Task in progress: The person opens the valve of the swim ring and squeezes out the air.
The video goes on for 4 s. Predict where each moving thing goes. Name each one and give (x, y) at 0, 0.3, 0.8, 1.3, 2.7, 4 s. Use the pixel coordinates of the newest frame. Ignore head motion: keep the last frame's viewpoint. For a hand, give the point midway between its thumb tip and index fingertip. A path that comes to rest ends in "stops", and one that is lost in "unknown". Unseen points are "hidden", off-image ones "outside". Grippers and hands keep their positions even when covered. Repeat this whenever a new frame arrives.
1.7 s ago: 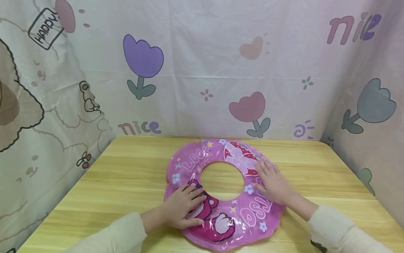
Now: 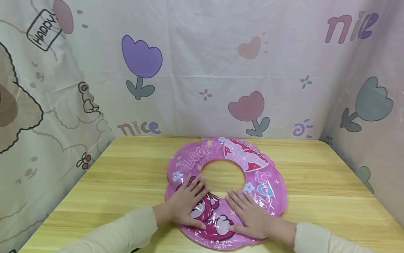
pink inflatable swim ring: (225, 192) (225, 192) (225, 192) (225, 192) (219, 188) (216, 192)
right hand: (224, 214) (224, 214) (224, 214) (224, 213) (240, 200) (260, 175)

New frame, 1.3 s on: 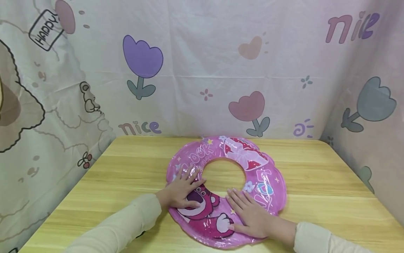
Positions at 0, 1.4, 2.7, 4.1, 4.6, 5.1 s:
pink inflatable swim ring: (225, 191) (219, 188) (217, 191) stops
left hand: (199, 194) (200, 199) (210, 217) (199, 213) (206, 215) unknown
right hand: (224, 213) (241, 200) (261, 174) (228, 212) (220, 215) (219, 220)

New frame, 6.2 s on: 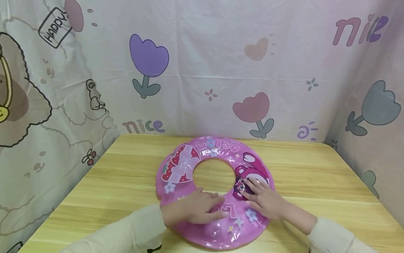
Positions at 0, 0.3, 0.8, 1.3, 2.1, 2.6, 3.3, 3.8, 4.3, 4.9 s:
pink inflatable swim ring: (215, 190) (216, 189) (220, 187) (221, 187) (221, 185) (221, 184) (221, 187) stops
left hand: (223, 209) (227, 206) (229, 190) (188, 176) (189, 187) (191, 190) (204, 204) (208, 213) (204, 192) (195, 166)
right hand: (240, 200) (245, 192) (248, 182) (245, 192) (244, 195) (243, 196) (230, 207) (224, 217) (230, 187) (238, 167)

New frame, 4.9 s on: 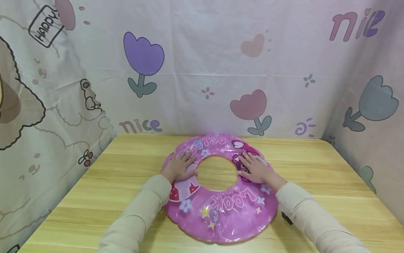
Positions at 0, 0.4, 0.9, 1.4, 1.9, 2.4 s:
right hand: (236, 165) (236, 167) (235, 167) (237, 178) (236, 180) (225, 206)

